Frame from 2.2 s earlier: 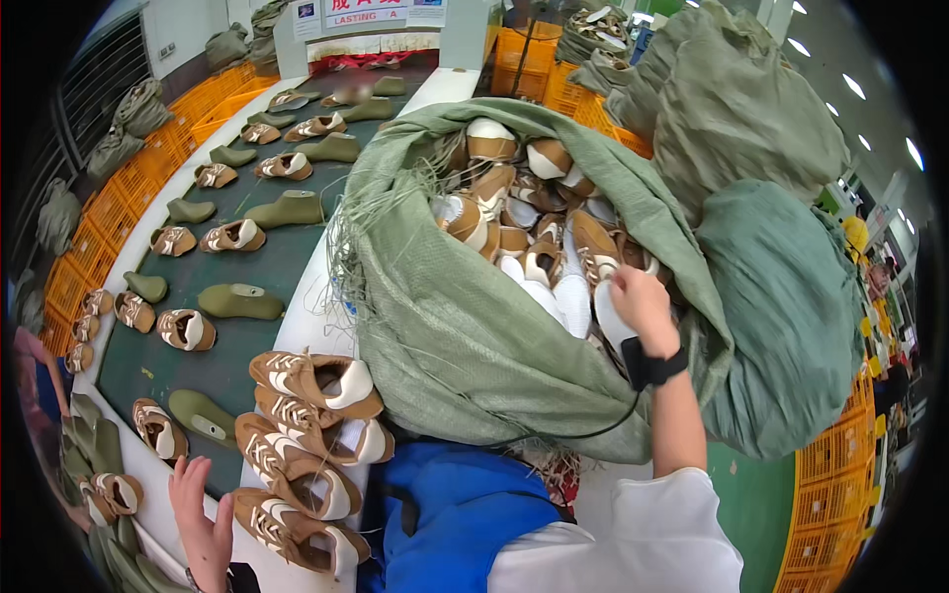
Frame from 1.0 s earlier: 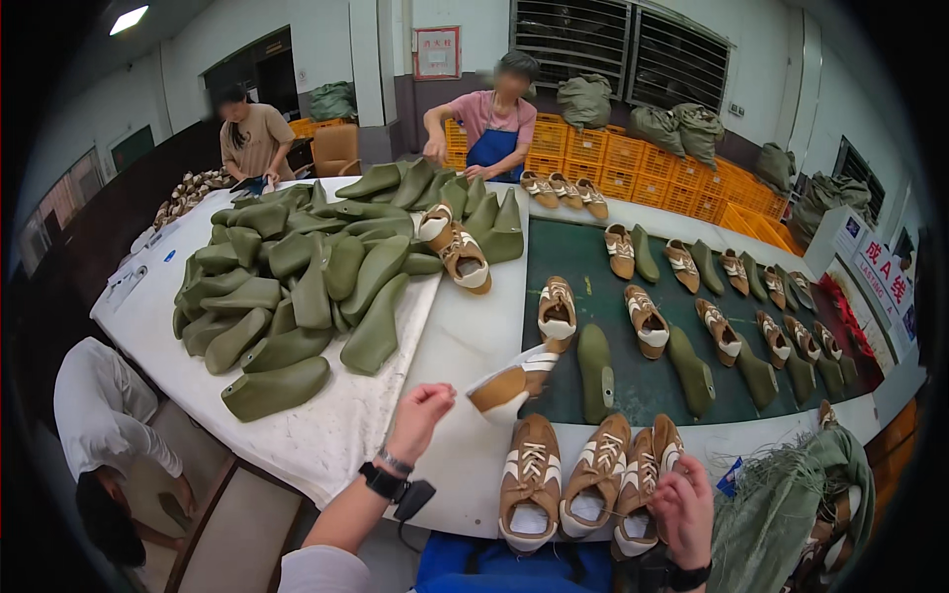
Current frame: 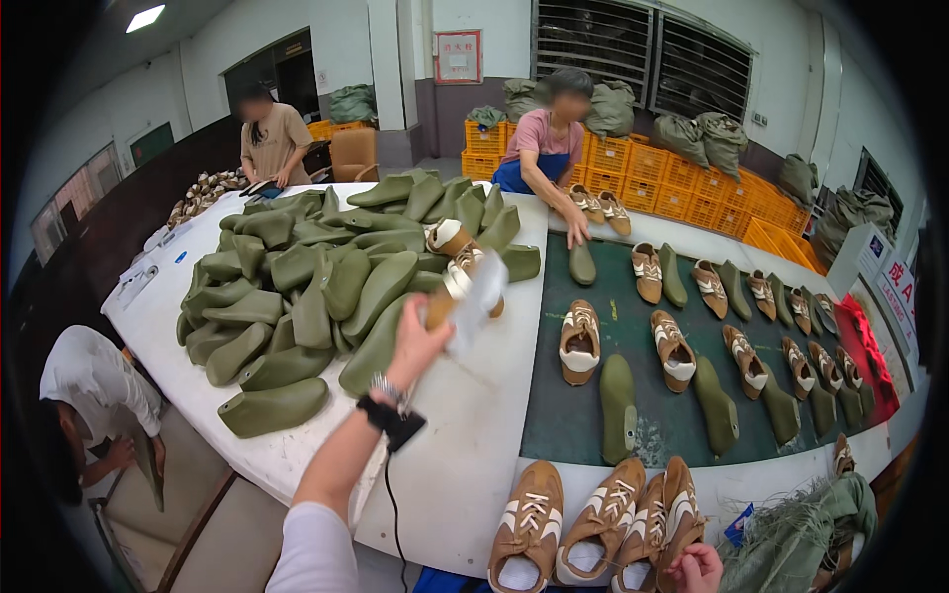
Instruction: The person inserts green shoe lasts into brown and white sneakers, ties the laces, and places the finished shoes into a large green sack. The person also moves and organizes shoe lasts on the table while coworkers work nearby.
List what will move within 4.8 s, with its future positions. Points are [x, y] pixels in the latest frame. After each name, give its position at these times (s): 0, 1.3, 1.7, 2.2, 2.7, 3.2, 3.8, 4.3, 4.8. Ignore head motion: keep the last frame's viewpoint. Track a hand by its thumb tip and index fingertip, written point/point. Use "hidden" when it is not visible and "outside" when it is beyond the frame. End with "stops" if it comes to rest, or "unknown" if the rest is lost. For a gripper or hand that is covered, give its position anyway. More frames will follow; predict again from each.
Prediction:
brown and white sneaker: hidden hidden hidden [743, 539] [684, 543] [684, 540] [682, 538] [682, 546] [671, 550]
left hand: [452, 327]/[426, 299] outside outside outside/[687, 541] [640, 567]/[647, 530] [636, 574]/[642, 554] [636, 590]/[649, 577] [624, 587]/[657, 565] outside

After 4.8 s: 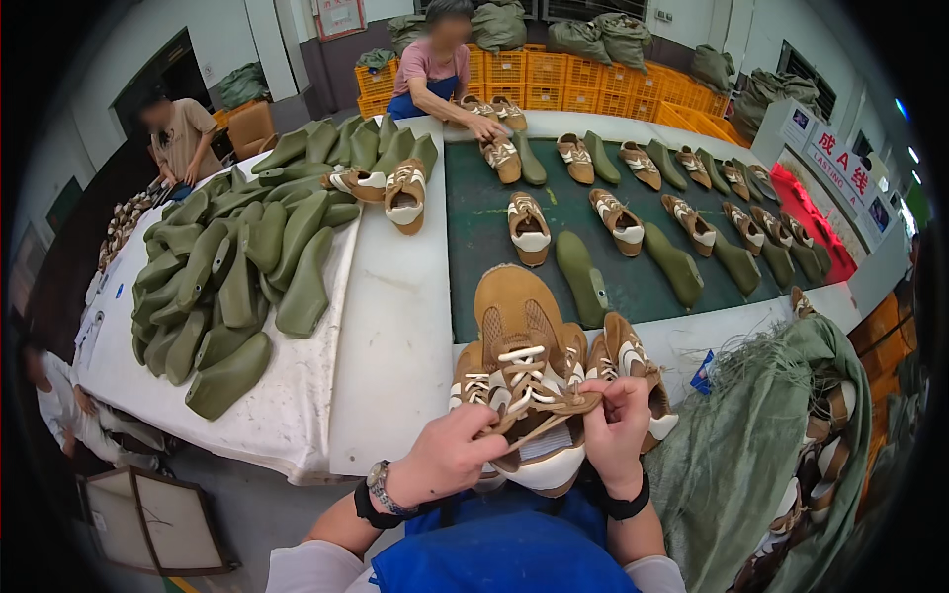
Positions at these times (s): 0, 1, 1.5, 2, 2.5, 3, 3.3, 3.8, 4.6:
brown and white sneaker: [526, 374] [501, 367] [516, 372] [510, 372] [551, 378] [552, 372] [559, 354] [438, 351] [443, 350]
green shoe last: [305, 285] [305, 285] [312, 281] [330, 309] [454, 279] [464, 276] [471, 267] [465, 259] [465, 259]
left hand: [488, 447]/[504, 443] [407, 378]/[387, 336] [322, 330]/[289, 296] [335, 348]/[320, 339] [457, 292]/[436, 286] [474, 296]/[467, 274] [483, 314]/[483, 284] [460, 438]/[440, 381] [450, 423]/[419, 385]
right hand: [587, 397]/[601, 388] [514, 456]/[533, 432] [522, 452]/[541, 424] [514, 449]/[529, 422] [536, 459]/[554, 433] [540, 456]/[557, 430] [559, 439]/[576, 418] [460, 436]/[462, 413] [489, 425]/[488, 398]

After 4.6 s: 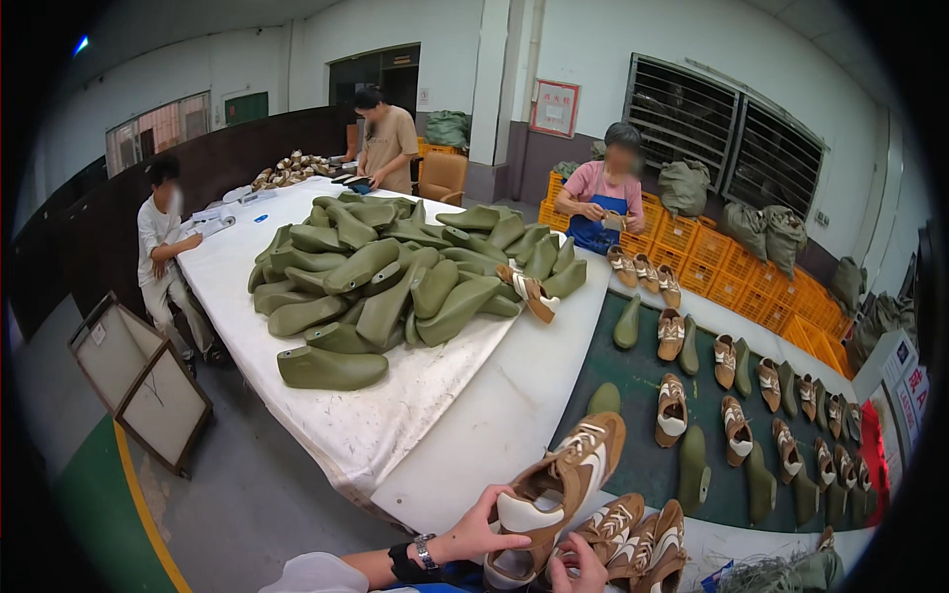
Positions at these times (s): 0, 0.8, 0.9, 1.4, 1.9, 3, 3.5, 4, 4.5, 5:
brown and white sneaker: [564, 480] [565, 479] [557, 470] [586, 388] [607, 370] stops
green shoe last: [332, 369] [332, 369] [332, 369] [332, 369] [332, 369] [433, 423] [515, 451] stops
green shoe last: [460, 310] [460, 310] [460, 310] [460, 310] [460, 310] [460, 310] [460, 310] [464, 307] [458, 378] [466, 405]
green shoe last: [434, 288] [434, 288] [434, 288] [434, 288] [434, 288] [434, 288] [437, 279] [461, 270] stops
left hand: [527, 541]/[517, 496] [512, 522]/[507, 502] [509, 513]/[503, 493] [582, 397]/[568, 383] [534, 400]/[537, 378] [422, 437]/[410, 424] [433, 322]/[409, 306] [442, 345]/[422, 320] [428, 386]/[422, 403] [454, 431]/[459, 400]
right hand: [556, 558]/[571, 536] [538, 565]/[549, 547] [538, 566]/[548, 551] [574, 574]/[580, 565] [586, 573]/[591, 565] [515, 554]/[513, 543] [533, 544]/[532, 536] [526, 532]/[527, 525] [524, 537]/[524, 527] [515, 537]/[516, 525]

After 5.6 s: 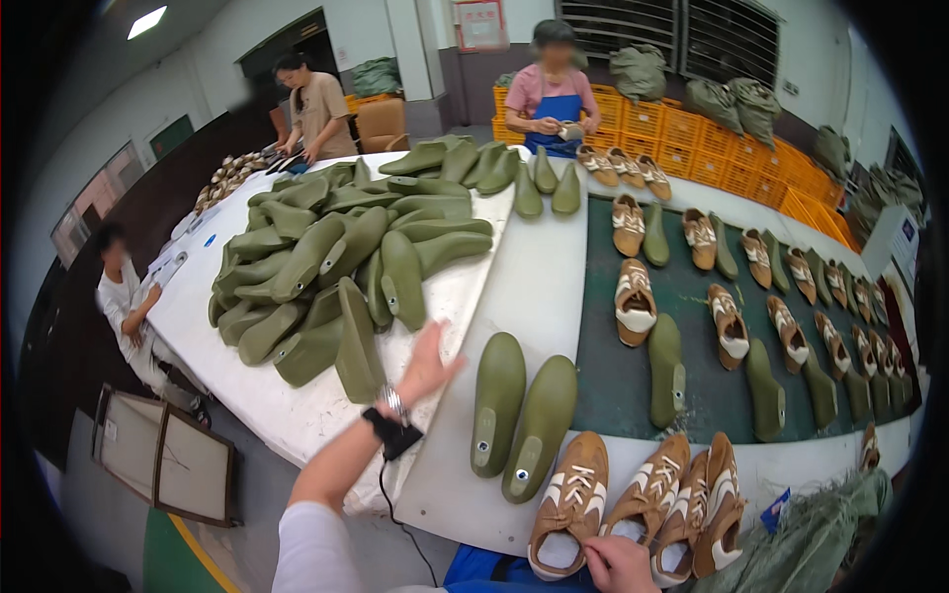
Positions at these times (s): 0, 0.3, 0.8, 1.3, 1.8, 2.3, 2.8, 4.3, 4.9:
green shoe last: [402, 279] [401, 278] [458, 387] stops
dark green shoe last: [357, 344] [357, 344] [359, 330] [386, 388] [425, 379] [414, 379] stops
green shoe last: [449, 251] [449, 251] [449, 251] [449, 251] [449, 251] [449, 251] [445, 252] [537, 285] [537, 285]
green shoe last: [445, 230] [445, 230] [445, 230] [445, 230] [445, 230] [445, 230] [445, 230] [439, 236] [456, 274]
left hand: [463, 360]/[444, 321] [405, 304]/[384, 300] [388, 359]/[359, 335] [400, 415]/[368, 379] [433, 395]/[421, 369] [435, 305]/[435, 278] [420, 282]/[419, 245] [412, 245]/[405, 226] [421, 279]/[418, 254]
right hand: [589, 552]/[588, 543] [588, 547]/[586, 537] [574, 549]/[572, 539] [565, 551]/[562, 538] [562, 550]/[559, 537] [600, 548]/[602, 536] [629, 523]/[630, 514] [617, 525]/[618, 517] [601, 528]/[600, 517]

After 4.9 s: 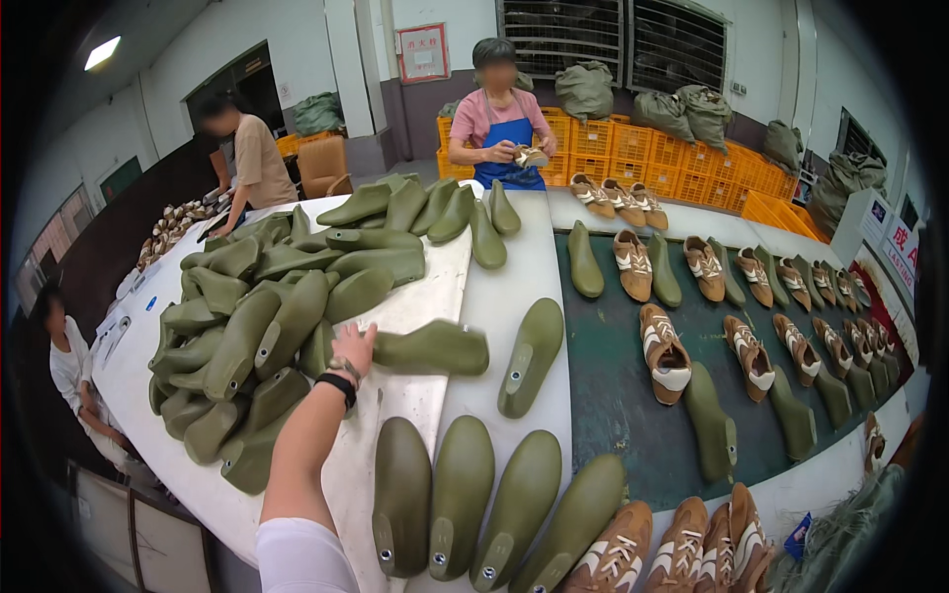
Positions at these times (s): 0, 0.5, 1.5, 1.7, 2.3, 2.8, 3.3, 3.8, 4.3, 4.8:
green shoe last: [427, 350] [470, 355] [487, 359] stops
green shoe last: [316, 350] [316, 350] [385, 384] [405, 367] [412, 370] [442, 321] [455, 286] stops
green shoe last: [291, 323] [291, 323] [291, 323] [291, 323] [291, 323] [291, 323] [339, 325] [414, 370] [434, 358] [434, 358]
green shoe last: [242, 342] [242, 342] [242, 342] [242, 342] [242, 342] [242, 342] [242, 342] [242, 342] [294, 344] [377, 324]
left hand: [383, 356]/[375, 325] [469, 365]/[474, 342] [341, 430]/[339, 405] [363, 392]/[364, 364] [431, 384]/[443, 379] [446, 367]/[448, 316] [318, 355]/[309, 345] [390, 388]/[372, 377] [294, 372]/[280, 355] [375, 318]/[358, 308]

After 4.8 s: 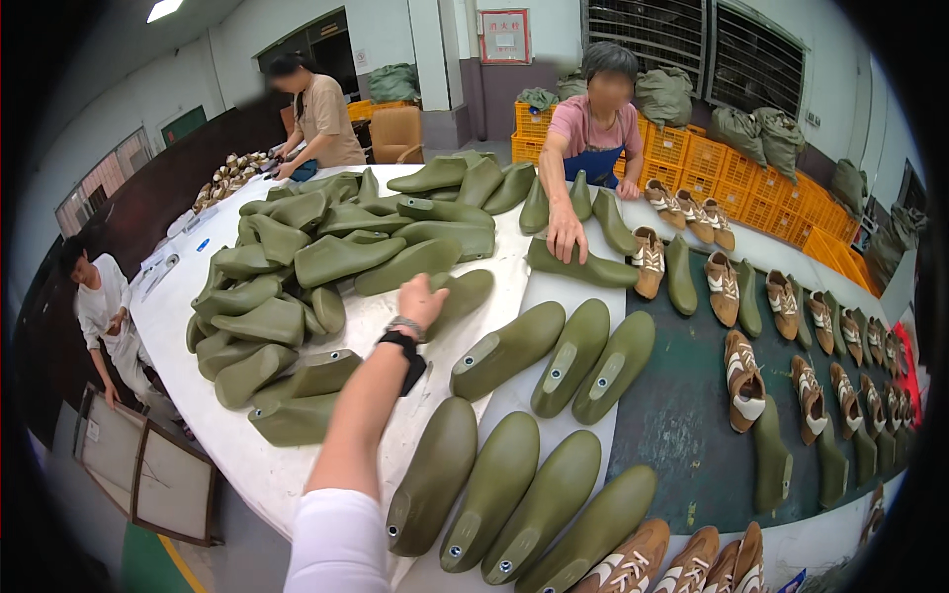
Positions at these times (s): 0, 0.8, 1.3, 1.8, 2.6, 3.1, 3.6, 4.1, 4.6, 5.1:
green shoe last: [590, 531] [590, 531] [590, 531] [590, 531] [577, 520] [579, 499] [654, 436] [698, 431] [743, 512] [743, 512]
green shoe last: [457, 301] [495, 286] stops
green shoe last: [300, 420] [331, 446] [371, 470] stops
dark green shoe last: [308, 377] [308, 377] [317, 368] [408, 345] [423, 348] stops
left hand: [448, 294]/[431, 280] [328, 450]/[303, 438] [334, 356]/[330, 338] [426, 368]/[434, 357] [524, 581]/[541, 542] [529, 547]/[518, 525] outside/[603, 563] outside/[594, 566] outside/[546, 561] outside
right hand: outside outside outside outside outside [522, 521]/[537, 495] [658, 451]/[658, 431] [706, 444]/[696, 428] [707, 592]/[709, 576] outside

